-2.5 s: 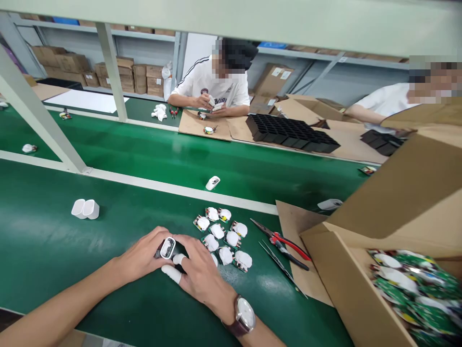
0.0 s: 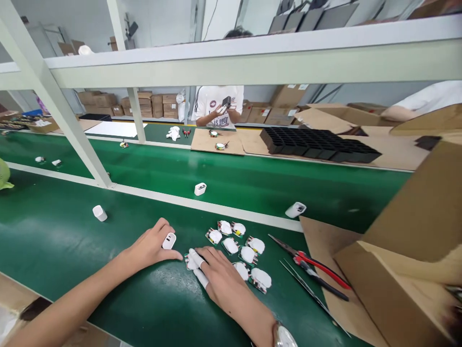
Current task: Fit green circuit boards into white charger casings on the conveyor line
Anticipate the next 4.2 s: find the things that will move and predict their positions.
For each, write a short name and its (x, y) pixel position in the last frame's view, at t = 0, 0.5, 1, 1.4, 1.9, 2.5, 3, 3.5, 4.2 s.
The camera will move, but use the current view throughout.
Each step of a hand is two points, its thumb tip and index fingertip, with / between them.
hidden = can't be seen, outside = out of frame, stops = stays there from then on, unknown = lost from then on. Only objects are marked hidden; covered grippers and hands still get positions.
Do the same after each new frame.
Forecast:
white charger casing: (169, 241) (178, 248) (178, 250) (178, 249) (178, 247) (177, 251) (176, 234) (192, 238) (207, 190)
green circuit board with white cover: (84, 169) (84, 169) (84, 169) (84, 169) (84, 169) (84, 169) (84, 169) (84, 169) (174, 187)
left hand: (178, 255)/(174, 234) (172, 257)/(185, 234) (173, 260)/(186, 236) (174, 261)/(187, 238) (174, 261)/(187, 238) (181, 265)/(190, 245) (170, 250)/(177, 245) (179, 247)/(184, 249) (179, 192)/(179, 187)
right hand: (209, 269)/(194, 263) (199, 263)/(191, 248) (200, 265)/(190, 257) (198, 264)/(189, 257) (195, 264)/(189, 253) (185, 273)/(185, 266) (198, 258)/(191, 250) (227, 249)/(218, 244) (221, 264)/(221, 265)

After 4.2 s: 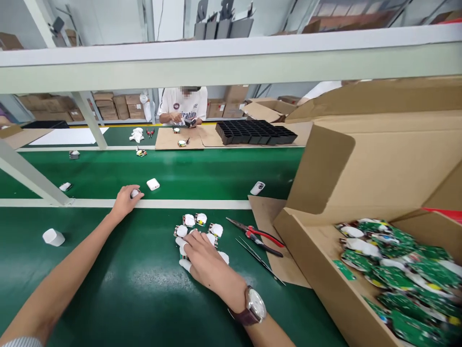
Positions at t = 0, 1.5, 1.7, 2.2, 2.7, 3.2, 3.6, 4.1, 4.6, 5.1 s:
white charger casing: (53, 237) (118, 247) (118, 250) (119, 251) (121, 249) (119, 252) (126, 264) (129, 261) (129, 265) (131, 268)
green circuit board with white cover: (135, 194) (147, 261) (147, 261) (145, 271) (148, 268) (144, 268) (145, 261) (140, 265) stops
left hand: (144, 197)/(144, 191) (133, 253)/(133, 226) (133, 256)/(133, 229) (133, 259)/(134, 230) (134, 259)/(136, 232) (130, 263)/(131, 231) (138, 280)/(142, 242) (141, 267)/(143, 246) (144, 268)/(144, 252) (146, 274)/(145, 255)
right hand: (188, 257)/(186, 259) (162, 216)/(162, 202) (148, 272)/(149, 257) (149, 282)/(142, 268) (156, 278)/(143, 264) (154, 270)/(145, 259) (156, 265)/(149, 249) (152, 273)/(145, 252) (152, 276)/(144, 254) (150, 274)/(141, 255)

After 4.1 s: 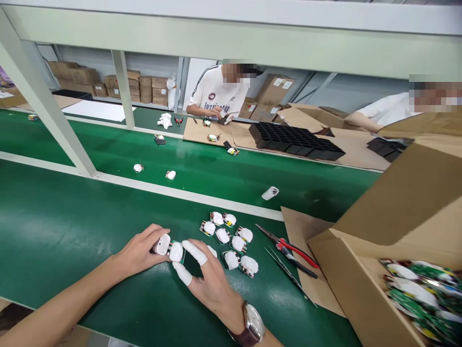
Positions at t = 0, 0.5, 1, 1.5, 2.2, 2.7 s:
left hand: (167, 252)/(170, 233) (171, 254)/(172, 238) (174, 260)/(173, 242) (170, 261)/(172, 248) (171, 260)/(174, 249) (168, 252)/(168, 257)
right hand: (183, 261)/(184, 241) (182, 264)/(181, 242) (180, 263)/(175, 242) (169, 263)/(166, 255) (167, 263)/(160, 253) (188, 260)/(183, 250)

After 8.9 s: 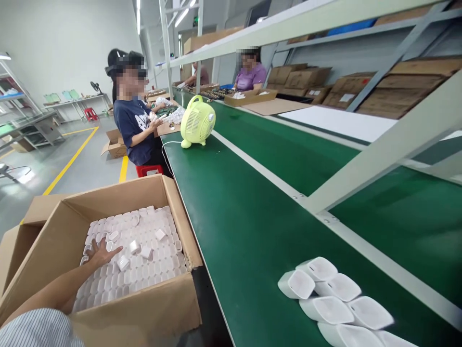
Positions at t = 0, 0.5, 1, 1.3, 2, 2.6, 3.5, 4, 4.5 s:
handful of white charger casings: hidden (101, 267) (169, 206) (279, 234) (368, 289) stops
left hand: (120, 247)/(104, 239) (115, 249)/(106, 245) (172, 224)/(169, 206) (270, 272)/(289, 244) unknown

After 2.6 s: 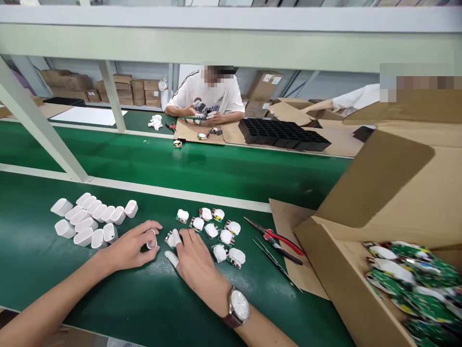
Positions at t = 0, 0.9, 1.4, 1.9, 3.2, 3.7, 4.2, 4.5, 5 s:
white charger casing: (151, 240) (150, 234) (151, 233) (143, 238) (151, 245) (152, 243) (156, 175) (153, 170) (161, 177)
white charger casing: (131, 208) (131, 208) (131, 208) (131, 208) (131, 208) (131, 208) (131, 208) (131, 208) (148, 211)
green circuit board with white cover: (183, 216) (183, 216) (183, 216) (183, 216) (183, 216) (183, 216) (176, 215) (172, 226) (171, 228)
left hand: (154, 245)/(152, 249) (156, 243)/(154, 243) (154, 245)/(158, 223) (154, 256)/(156, 229) (166, 261)/(167, 245) (154, 253)/(158, 254) (155, 182)/(156, 184) (149, 186)/(148, 175) (150, 220)/(155, 209)
right hand: (181, 251)/(177, 248) (180, 251)/(171, 235) (181, 250)/(168, 233) (179, 249)/(169, 235) (163, 261)/(158, 252) (175, 250)/(163, 238) (176, 223)/(178, 223) (175, 235)/(174, 227) (171, 240)/(172, 236)

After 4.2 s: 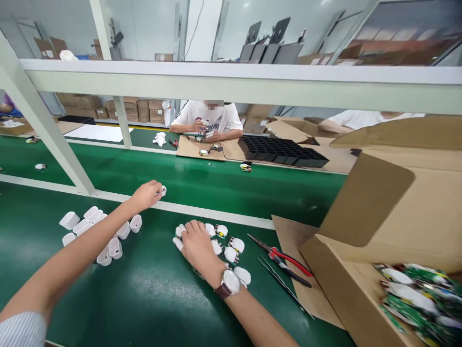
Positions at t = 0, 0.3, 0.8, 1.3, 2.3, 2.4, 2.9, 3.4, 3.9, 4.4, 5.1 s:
white charger casing: (136, 223) (136, 223) (151, 229) (156, 259) (157, 259) (157, 259) (160, 260) (164, 254) (152, 187) (168, 191) (168, 191)
white charger casing: (123, 229) (123, 229) (123, 229) (123, 229) (123, 229) (123, 229) (123, 229) (123, 229) (123, 229) (128, 225) (166, 261)
green circuit board with white cover: (180, 230) (176, 242) (174, 245) (171, 260) (167, 262) (166, 260) hidden hidden hidden hidden hidden
green circuit board with white cover: (198, 263) (198, 263) (198, 263) (198, 263) (198, 263) (198, 263) (198, 263) (198, 263) (178, 259) stops
left hand: (160, 197)/(161, 199) (154, 200)/(153, 190) (155, 235)/(160, 224) (161, 276)/(166, 240) (161, 271)/(169, 244) (162, 273)/(169, 244) (161, 277)/(169, 248) (162, 268)/(164, 273) (154, 187)/(153, 187) (130, 229)/(136, 218) (168, 270)/(174, 249)
right hand: (180, 239)/(181, 239) (179, 251)/(178, 244) (175, 256)/(176, 252) (180, 264)/(169, 253) (182, 269)/(170, 250) (180, 271)/(169, 258) (172, 274)/(161, 264) (202, 251)/(197, 243) (183, 268)/(188, 266) (183, 270)/(181, 268) (185, 268)/(180, 254)

